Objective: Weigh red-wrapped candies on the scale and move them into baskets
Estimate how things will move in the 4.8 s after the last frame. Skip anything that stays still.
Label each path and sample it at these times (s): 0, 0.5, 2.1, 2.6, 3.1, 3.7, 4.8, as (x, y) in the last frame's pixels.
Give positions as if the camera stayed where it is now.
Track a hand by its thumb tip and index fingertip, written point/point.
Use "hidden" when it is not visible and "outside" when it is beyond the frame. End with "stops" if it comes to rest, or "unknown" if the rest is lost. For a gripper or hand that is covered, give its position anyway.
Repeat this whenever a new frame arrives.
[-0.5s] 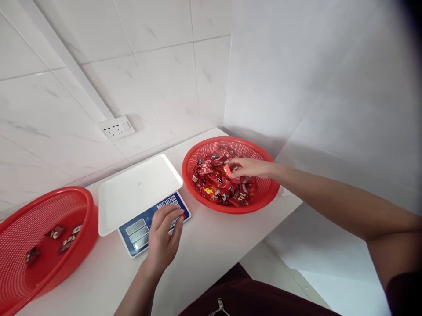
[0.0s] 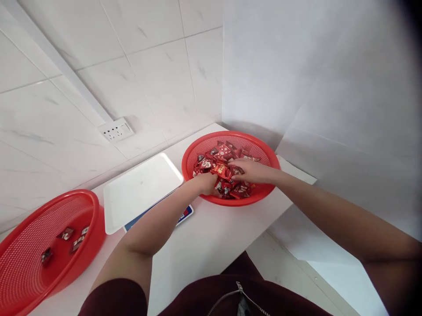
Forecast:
red and yellow snack packet: (205, 178) (200, 171) (131, 204) stops
red square packet with gold lettering: (224, 172) (226, 170) (154, 188) (154, 188) (154, 188) hidden hidden
left hand: (220, 198)/(217, 186) (197, 184)/(203, 166) (129, 206)/(126, 195) unknown
right hand: (231, 177)/(225, 166) (229, 174)/(222, 170) (174, 193)/(175, 170) (234, 180)/(228, 171) (161, 183)/(158, 174) (193, 160)/(189, 157) (212, 184)/(210, 180)

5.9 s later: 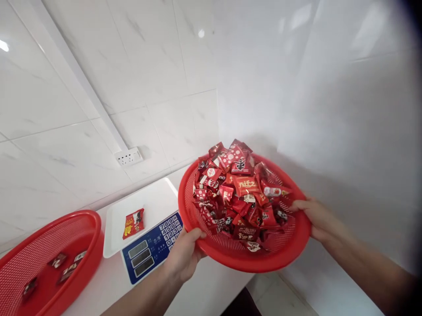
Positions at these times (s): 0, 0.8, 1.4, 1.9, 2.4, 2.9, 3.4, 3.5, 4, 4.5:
large red plastic basket: (243, 211) (244, 196) (239, 201) (231, 195) stops
small red candy with gold print: hidden hidden hidden hidden hidden (170, 198) (157, 203) (149, 215) stops
left hand: (206, 235)/(205, 227) (205, 227)/(203, 217) (208, 223)/(209, 215) (200, 213)/(196, 205) (165, 248)/(166, 234) (152, 278)/(154, 266) (154, 272)/(158, 264) (151, 274)/(156, 266) (153, 270)/(159, 264) (163, 275)/(168, 266)
right hand: (290, 209)/(283, 192) (291, 204)/(289, 184) (277, 204)/(274, 191) (246, 190)/(242, 177) (218, 194)/(214, 196) (163, 206)/(159, 194) (163, 206)/(152, 191) (171, 206)/(162, 192) (246, 165)/(235, 151) (227, 185)/(223, 181)

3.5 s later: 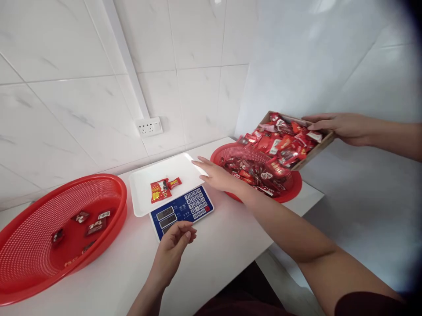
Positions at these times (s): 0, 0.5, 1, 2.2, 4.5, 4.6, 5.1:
red packet with black character: hidden hidden hidden (173, 204) (173, 174) stops
orange-red candy with white stripe: hidden hidden hidden (190, 180) (177, 193) stops
left hand: (192, 231)/(193, 226) (194, 228)/(194, 225) (204, 233)/(203, 227) (170, 207)/(162, 201) (199, 266)/(204, 258) (199, 265)/(203, 257) (199, 262)/(203, 256)
right hand: (202, 177)/(191, 162) (285, 144)/(274, 129) (260, 162)/(254, 159) (191, 184)/(188, 176) unknown

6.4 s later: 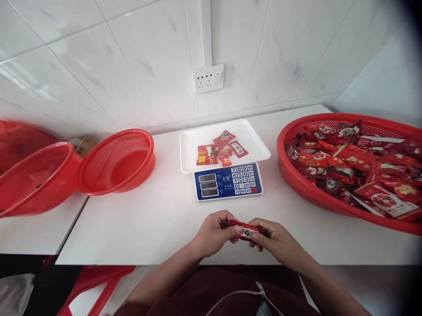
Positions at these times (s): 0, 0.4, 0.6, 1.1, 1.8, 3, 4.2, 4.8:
red perforated plastic basket: (116, 162) (116, 162) (116, 162) (116, 162) (116, 162) (116, 162) (118, 173) (119, 159)
red and yellow snack packet: (207, 154) (207, 154) (207, 154) (207, 154) (197, 150) (115, 175) stops
long dark red candy bar: (245, 232) (250, 217) (317, 189) (319, 174) hidden hidden hidden hidden
left hand: (246, 228)/(236, 230) (242, 213)/(242, 217) (196, 180)/(196, 175) (183, 166)/(175, 156) (199, 154)/(196, 138) (205, 159)/(206, 151) (155, 187)/(155, 181) (145, 169)/(145, 166)
right hand: (246, 231)/(244, 238) (255, 219)/(249, 220) (316, 194)/(312, 181) (321, 182)/(325, 159) (224, 162)/(223, 162) (229, 153)/(223, 148) (216, 140)/(216, 136) (219, 153)/(212, 132)

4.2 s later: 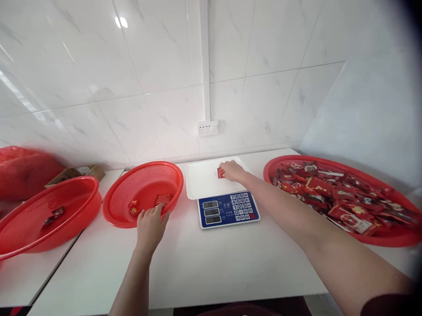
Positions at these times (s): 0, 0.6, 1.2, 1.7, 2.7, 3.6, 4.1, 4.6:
red perforated plastic basket: (143, 193) (139, 183) (146, 179) stops
small orange-red candy: hidden hidden (292, 187) (233, 174) (195, 189) stops
left hand: (166, 211)/(165, 206) (156, 194)/(154, 192) (227, 200)/(228, 191) (259, 245)/(266, 242) (252, 251)/(259, 252) stops
right hand: (217, 172)/(217, 168) (223, 180)/(217, 165) (304, 189)/(293, 189) (243, 172)/(241, 172) (307, 177)/(302, 163) (233, 170)/(233, 159) (290, 183)/(284, 174) (300, 187)/(300, 189)

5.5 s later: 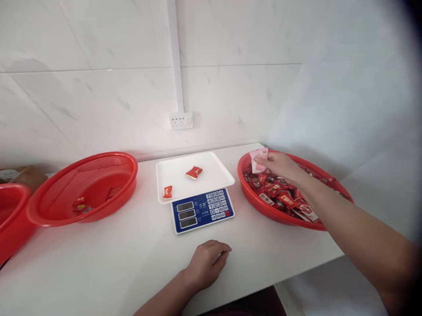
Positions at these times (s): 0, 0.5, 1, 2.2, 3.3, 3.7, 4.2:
pink candy packet: (258, 160) (194, 186) stops
red and white patterned candy: hidden hidden hidden hidden (227, 175) (201, 169) (241, 170)
small dark red candy: hidden hidden hidden hidden (226, 182) (201, 179) (201, 179)
right hand: (254, 159)/(259, 167) (211, 172)/(211, 165) (297, 176)/(297, 171) (265, 178)/(267, 172) (220, 168)/(221, 166) (196, 162)/(198, 164) (236, 161)/(237, 161)

